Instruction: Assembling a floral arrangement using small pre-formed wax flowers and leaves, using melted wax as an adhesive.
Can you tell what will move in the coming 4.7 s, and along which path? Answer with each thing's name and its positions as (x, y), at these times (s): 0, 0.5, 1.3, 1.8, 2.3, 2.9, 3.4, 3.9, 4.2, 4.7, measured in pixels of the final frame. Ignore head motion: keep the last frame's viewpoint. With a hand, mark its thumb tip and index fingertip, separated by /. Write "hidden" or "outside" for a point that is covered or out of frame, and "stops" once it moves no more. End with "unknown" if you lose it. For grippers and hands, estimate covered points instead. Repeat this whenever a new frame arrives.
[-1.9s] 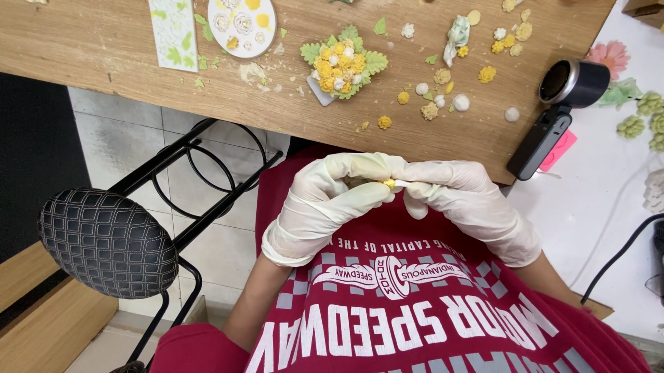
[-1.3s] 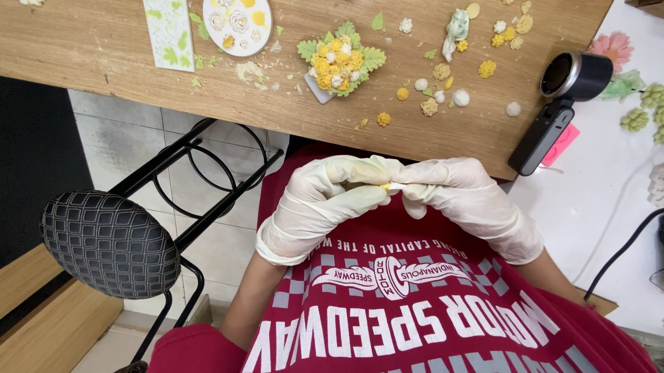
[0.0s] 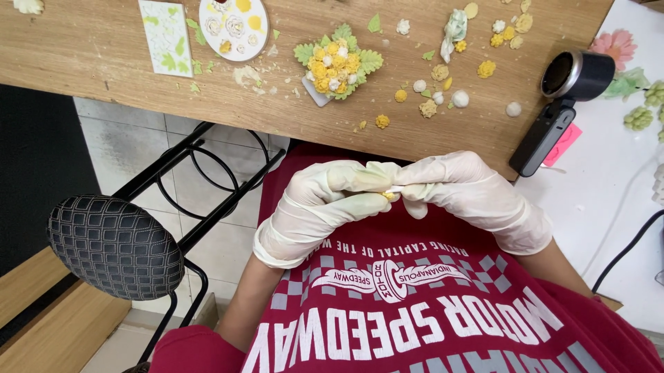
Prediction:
small yellow wax flower: (388, 195) (371, 181) (373, 171) (378, 160) (382, 153) (386, 156) (390, 148) (387, 155) (392, 164) (398, 170)
yellow-handled sculpting tool with white tips: (400, 190) (404, 174) (399, 172) (391, 166) (395, 162) (401, 163) (399, 152) (406, 160) (413, 173) (414, 173)
left hand: (381, 207)/(390, 186) (370, 187)/(381, 164) (372, 183)/(372, 161) (378, 175)/(378, 153) (382, 166)/(379, 142) (387, 171)/(386, 146) (390, 165)/(387, 140) (388, 171)/(384, 145) (393, 180)/(391, 153) (402, 189)/(401, 160)
right hand: (414, 191)/(395, 181) (416, 179)/(393, 162) (390, 180)/(366, 147) (395, 174)/(384, 151) (403, 162)/(386, 138) (398, 167)/(379, 135) (401, 160)/(396, 130) (407, 162)/(381, 130) (409, 176)/(382, 143) (405, 179)/(385, 147)

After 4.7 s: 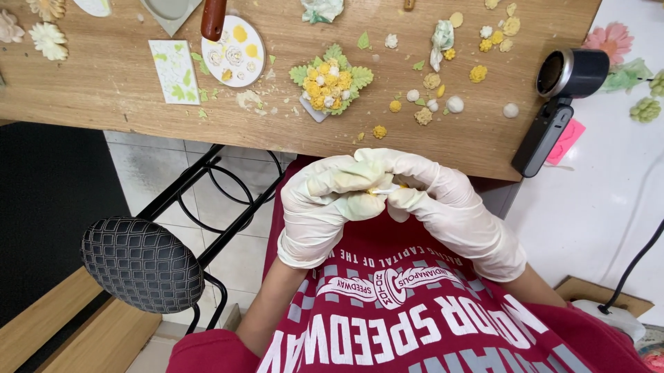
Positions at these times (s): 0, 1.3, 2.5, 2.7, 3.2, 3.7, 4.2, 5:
small yellow wax flower: (372, 191) (381, 196) (377, 166) (357, 160) (322, 150) (312, 121) (307, 101) hidden
yellow-handled sculpting tool with white tips: (398, 188) (398, 192) (412, 153) (492, 123) (478, 120) (465, 125) stops
left hand: (378, 207)/(373, 181) (383, 211)/(380, 184) (379, 181)/(372, 153) (359, 169)/(355, 141) (311, 153)/(317, 139) (306, 129)/(305, 119) (304, 114)/(296, 105) (286, 112)/(271, 105)
right hand: (388, 195)/(369, 164) (395, 201)/(373, 166) (414, 158)/(406, 133) (470, 115)/(479, 93) (430, 116)/(434, 94) (321, 121)/(317, 121) (317, 103)/(316, 102) (319, 96)/(321, 96)

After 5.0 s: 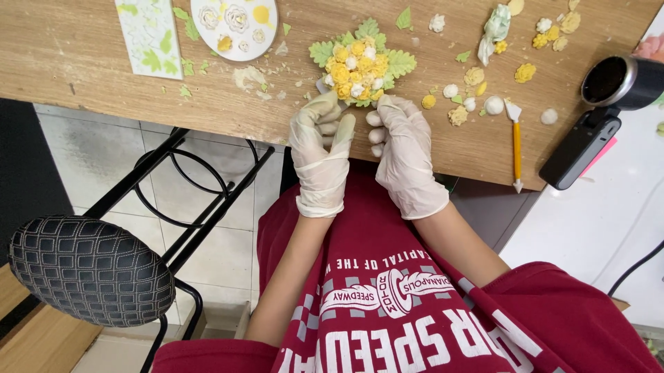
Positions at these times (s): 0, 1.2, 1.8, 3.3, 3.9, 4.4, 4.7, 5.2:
small yellow wax flower: hidden hidden hidden hidden (423, 193) (442, 209) (426, 222) (469, 237)
yellow-handled sculpting tool with white tips: (517, 148) (517, 148) (517, 148) (517, 148) (488, 167) (441, 198) (426, 198) (453, 201)
left hand: (349, 119)/(332, 108) (370, 105)/(331, 37) (378, 102)/(332, 28) (443, 185)/(440, 176) (416, 198)/(423, 178) (422, 217)/(438, 191) (398, 221)/(416, 197) (445, 232)/(471, 211)
right hand: (387, 102)/(384, 100) (397, 97)/(384, 102) (396, 100)/(383, 108) (551, 182)/(561, 166) (581, 194)/(593, 143) (471, 282)/(499, 189) (445, 294)/(463, 202) (488, 290)/(504, 198)

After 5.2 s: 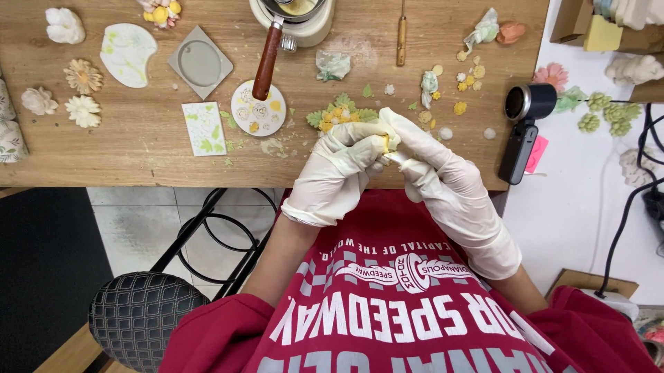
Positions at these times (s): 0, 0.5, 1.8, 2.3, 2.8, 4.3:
small yellow wax flower: (386, 144) (437, 139) (462, 139) stops
yellow-handled sculpting tool with white tips: (398, 159) (440, 154) (457, 153) (459, 155) (460, 151) (462, 145)
left hand: (373, 144)/(382, 131) (422, 140)/(428, 129) (448, 140)/(453, 129) (450, 140)/(455, 128) (453, 143)/(461, 130) (453, 143)/(460, 131)
right hand: (403, 166)/(395, 121) (459, 163)/(446, 126) (480, 156)/(464, 123) (484, 159)/(467, 126) (485, 155)/(470, 124) (487, 152)/(473, 120)

